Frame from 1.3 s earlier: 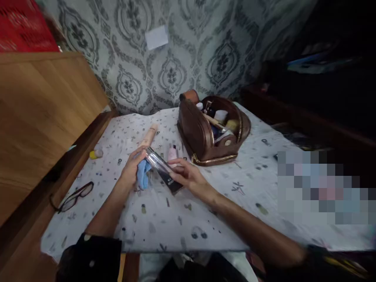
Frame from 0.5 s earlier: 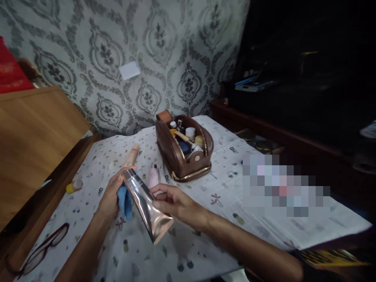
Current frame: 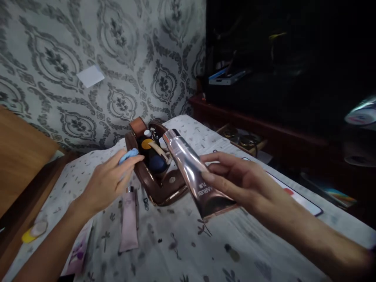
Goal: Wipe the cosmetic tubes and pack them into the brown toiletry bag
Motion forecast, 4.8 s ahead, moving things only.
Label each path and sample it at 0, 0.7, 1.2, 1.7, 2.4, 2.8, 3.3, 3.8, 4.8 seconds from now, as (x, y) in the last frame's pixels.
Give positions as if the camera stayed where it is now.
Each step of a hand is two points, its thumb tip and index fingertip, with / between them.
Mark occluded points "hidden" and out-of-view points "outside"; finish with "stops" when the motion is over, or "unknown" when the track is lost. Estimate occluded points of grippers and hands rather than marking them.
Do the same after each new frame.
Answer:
shiny rose-gold tube: (194, 174) (159, 150) (169, 124) (153, 137) hidden hidden hidden hidden hidden
blue cleaning cloth: (129, 157) (118, 167) (118, 168) (119, 168) (119, 168) (119, 170) (118, 171) (119, 170) (110, 202)
left hand: (131, 166)/(143, 157) (125, 171)/(135, 160) (126, 171)/(135, 160) (126, 171)/(135, 160) (125, 174)/(135, 159) (125, 175)/(133, 159) (125, 177)/(134, 158) (125, 177)/(134, 159) (115, 187)/(118, 175)
right hand: (200, 174)/(190, 164) (155, 149)/(156, 144) (144, 150)/(150, 144) (144, 147)/(137, 139) (142, 153)/(141, 155) (140, 155)/(140, 153) (145, 164)/(144, 165) unknown

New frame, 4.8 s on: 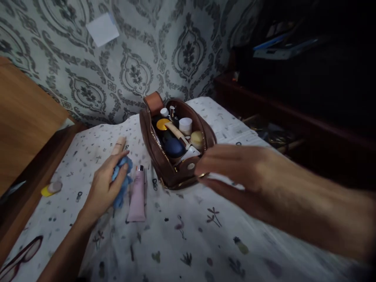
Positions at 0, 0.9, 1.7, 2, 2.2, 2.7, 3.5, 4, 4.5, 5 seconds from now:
blue cleaning cloth: (122, 179) (135, 187) (134, 185) (130, 188) (127, 190) (85, 208) (121, 194) (120, 193) (113, 191) (117, 205)
white and purple tube with pink cap: hidden (91, 211) (91, 211) (91, 211) (91, 211) (86, 200) (136, 220) (131, 217) (124, 215) (132, 211)
left hand: (128, 164)/(131, 152) (142, 183)/(136, 167) (141, 183)/(136, 174) (148, 189)/(140, 174) (132, 188)/(128, 177) (88, 211)/(86, 203) (128, 195)/(124, 180) (112, 174)/(122, 192) (102, 169)/(114, 186) (127, 198)/(132, 185)

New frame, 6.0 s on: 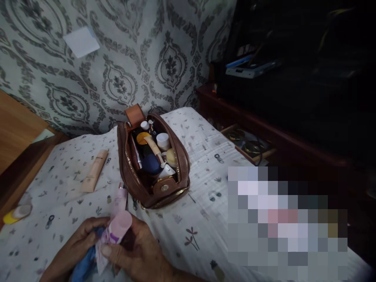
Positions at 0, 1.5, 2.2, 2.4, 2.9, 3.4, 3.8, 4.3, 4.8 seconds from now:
blue cleaning cloth: hidden (96, 231) (98, 271) (94, 276) (101, 220) (101, 242) (96, 243) (89, 257) (72, 274)
white and purple tube with pink cap: (112, 237) (98, 261) (105, 241) (101, 243) (98, 245) (109, 239) (104, 239) (96, 250) (95, 281)
right hand: (91, 264)/(106, 235) outside/(97, 270) (86, 261)/(105, 232) (96, 248)/(104, 219) (97, 248)/(103, 228) (104, 239)/(116, 230) (101, 236)/(118, 224) (92, 251)/(103, 236) (84, 280)/(105, 257)

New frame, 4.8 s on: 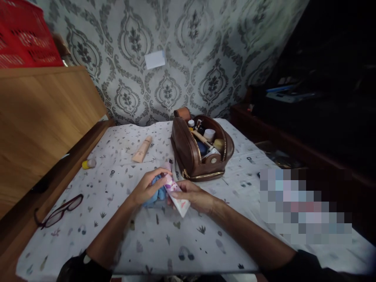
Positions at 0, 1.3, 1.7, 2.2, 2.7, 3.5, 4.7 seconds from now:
blue cleaning cloth: (156, 193) (154, 194) (152, 192) (148, 192) (153, 196) stops
white and purple tube with pink cap: (176, 196) (173, 182) (170, 182) (173, 180) (171, 183) stops
left hand: (169, 177)/(173, 176) (163, 179)/(164, 171) (162, 177)/(161, 175) (155, 176)/(161, 170) (164, 179)/(163, 173) (164, 179)/(163, 177) (162, 177)/(160, 178)
right hand: (171, 193)/(169, 195) (169, 187)/(168, 184) (167, 187)/(167, 177) (169, 187)/(169, 174) (165, 191)/(167, 176) stops

